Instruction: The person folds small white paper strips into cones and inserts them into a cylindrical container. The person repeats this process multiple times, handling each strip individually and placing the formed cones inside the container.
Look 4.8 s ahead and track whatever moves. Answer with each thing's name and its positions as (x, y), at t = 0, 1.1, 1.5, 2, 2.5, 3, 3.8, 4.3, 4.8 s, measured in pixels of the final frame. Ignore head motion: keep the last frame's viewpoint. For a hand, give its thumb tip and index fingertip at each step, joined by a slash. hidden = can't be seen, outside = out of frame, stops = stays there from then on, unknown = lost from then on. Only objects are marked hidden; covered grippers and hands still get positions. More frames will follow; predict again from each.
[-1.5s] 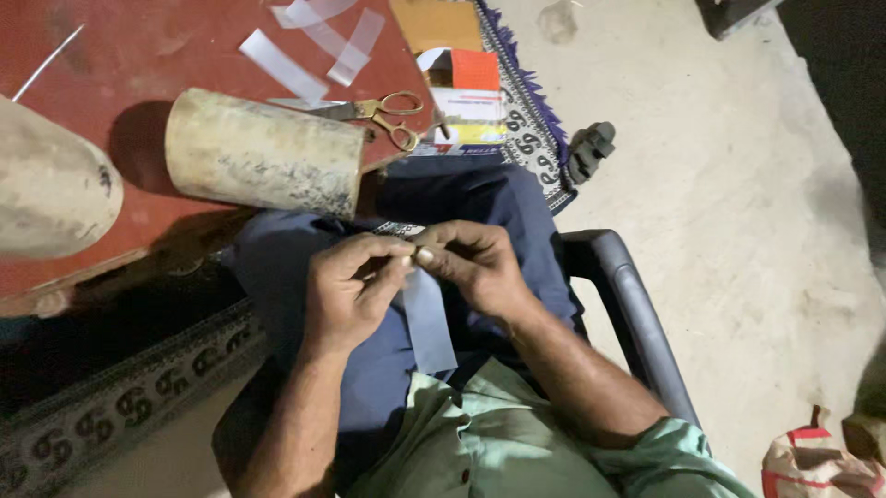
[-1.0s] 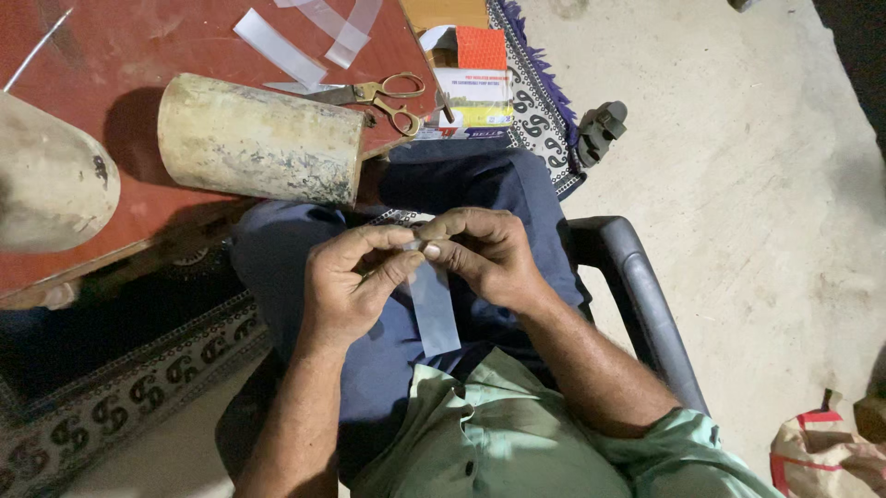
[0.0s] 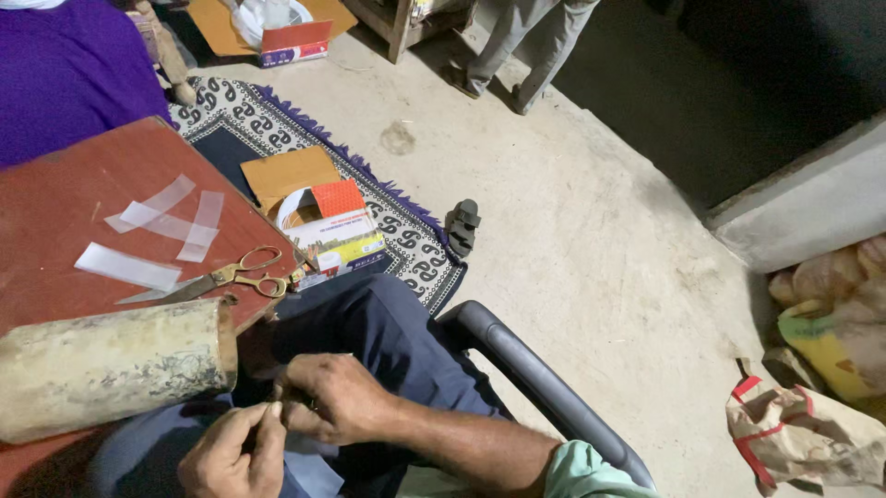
translucent white strip: (310, 466) (300, 411) (305, 434) (256, 355) (294, 410) (320, 459) (318, 454) (316, 454) (275, 421)
left hand: (273, 408)/(268, 403) (308, 408)/(308, 414) (292, 403)/(288, 402) (273, 397)/(267, 383) (251, 392)/(228, 368) (274, 415)/(276, 404) (283, 414)/(276, 402) (287, 407)/(287, 411) (244, 397)/(237, 399)
right hand: (290, 416)/(286, 392) (311, 398)/(309, 395) (305, 399)/(304, 386) (311, 347)/(301, 359) (308, 395)/(307, 360) (301, 405)/(289, 400) (299, 398)/(295, 395) (299, 398)/(299, 398) (308, 370)/(303, 371)

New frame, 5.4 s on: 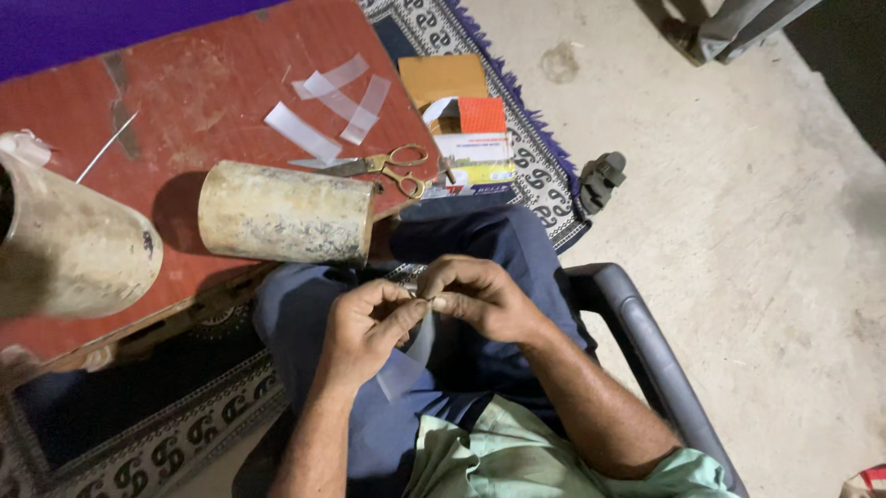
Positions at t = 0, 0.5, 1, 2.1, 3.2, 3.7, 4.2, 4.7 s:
translucent white strip: (413, 353) (429, 327) (420, 295) (379, 306) hidden hidden hidden hidden
left hand: (420, 304)/(413, 312) (423, 300)/(411, 304) (398, 276)/(397, 274) (352, 306)/(356, 295) (303, 321)/(298, 286) (307, 324)/(305, 289) (307, 325)/(305, 289) (106, 290)/(101, 277)
right hand: (432, 305)/(430, 304) (426, 303)/(432, 294) (427, 280)/(425, 277) (394, 320)/(388, 290) (346, 277)/(332, 258) (330, 277)/(325, 266) (330, 275)/(335, 265) (344, 282)/(346, 272)

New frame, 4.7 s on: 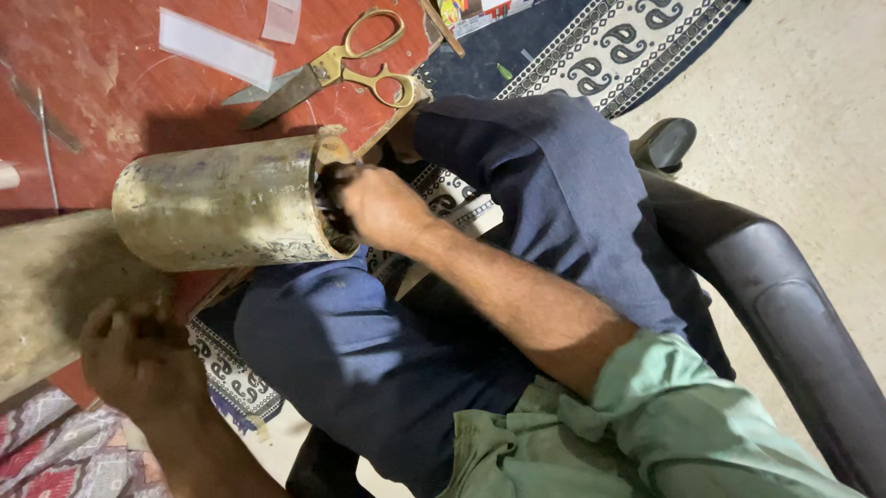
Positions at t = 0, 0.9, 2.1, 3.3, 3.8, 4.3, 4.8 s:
translucent white strip: (216, 48) (216, 48) (216, 48) (216, 48) (216, 48) (176, 15) (176, 103)
left hand: (116, 320)/(107, 307) (176, 195)/(187, 191) (190, 196)/(201, 195) (194, 179)/(206, 181) (174, 118)/(160, 108) (292, 66)/(243, 51) (247, 49)/(196, 55)
right hand: (356, 221)/(354, 208) (356, 226)/(347, 201) (347, 228)/(336, 212) (346, 221)/(338, 204) (352, 217)/(335, 188) (345, 203)/(334, 184) (341, 203)/(336, 184)

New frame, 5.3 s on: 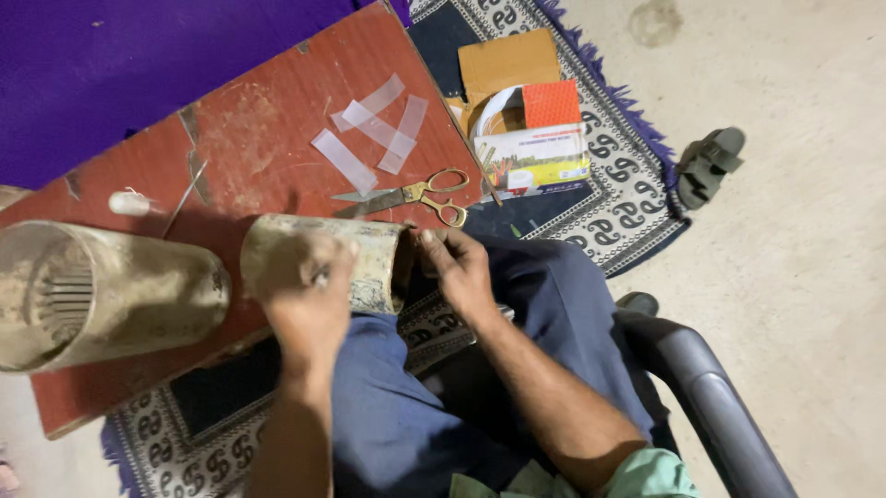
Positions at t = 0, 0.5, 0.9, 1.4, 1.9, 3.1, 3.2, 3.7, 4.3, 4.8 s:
translucent white strip: (324, 275) (399, 337) (408, 385) (419, 419) (413, 444) (410, 439) (397, 448) (390, 444) (423, 387) (363, 359)
left hand: (344, 242)/(327, 264) (408, 378)/(400, 379) (366, 355)/(352, 323) (382, 372)/(368, 341) (386, 380)/(381, 373) (393, 368)/(393, 364) (389, 364)/(385, 362) (386, 382)/(399, 372) (422, 377)/(418, 379) (361, 356)/(364, 365)
right hand: (422, 236)/(417, 245) (416, 312)/(419, 290) (417, 357)/(414, 310) (414, 357)/(404, 336) (414, 369)/(407, 356) (408, 375)/(408, 357) (407, 370)/(406, 348) (418, 366)/(411, 350) (422, 371)/(418, 365) (426, 340)/(426, 332)

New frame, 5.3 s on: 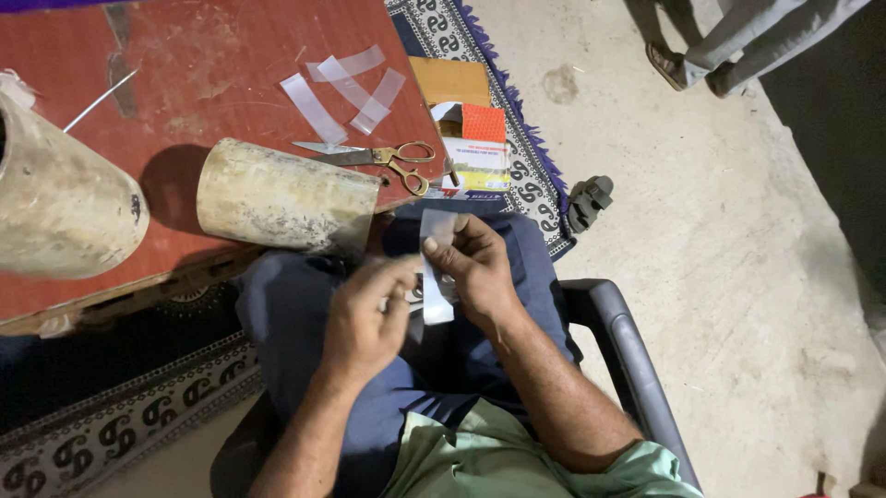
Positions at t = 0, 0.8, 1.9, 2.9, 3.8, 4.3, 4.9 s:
translucent white strip: (438, 268) (414, 338) (416, 339) (385, 293) (403, 313) (387, 263) (408, 289)
left hand: (403, 286)/(417, 259) (388, 279)/(390, 270) (397, 286)/(395, 280) (372, 258)/(376, 256) (409, 285)/(403, 289) (379, 263)/(375, 269) (391, 280)/(389, 279)
right hand: (429, 242)/(431, 232) (408, 276)/(399, 268) (408, 283)/(409, 285) (414, 258)/(407, 253) (418, 287)/(420, 285) (414, 266)/(413, 264) (417, 281)/(413, 277)

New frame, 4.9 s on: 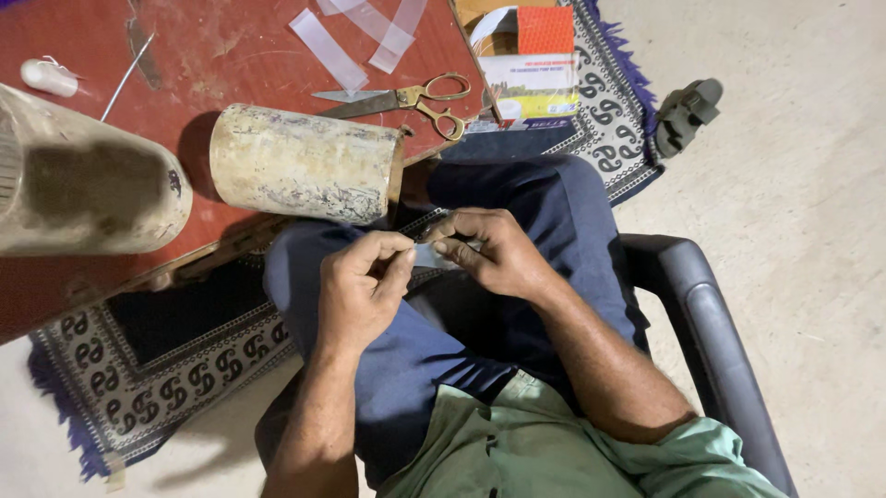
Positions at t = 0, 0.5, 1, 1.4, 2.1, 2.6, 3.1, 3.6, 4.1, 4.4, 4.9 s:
translucent white strip: (432, 256) (433, 256) (409, 251) (427, 214) (424, 210) (376, 179) hidden hidden hidden (371, 176) (368, 175)
left hand: (411, 248)/(409, 247) (418, 252)/(415, 248) (386, 249)/(390, 241) (398, 144)/(391, 104) (405, 140)/(397, 136) (371, 131)/(358, 130) (366, 126)/(357, 121) (371, 129)/(357, 122) (364, 128)/(354, 118) (363, 129)/(355, 113) (363, 128)/(354, 111)
right hand: (444, 246)/(439, 241) (441, 248)/(438, 239) (417, 265)/(413, 235) (429, 230)/(433, 209) (427, 226)/(431, 209) (380, 187)/(380, 167) (379, 196)/(366, 174) (371, 183)/(368, 170) (370, 197)/(371, 192) (388, 196)/(391, 194) (385, 205)/(387, 199)

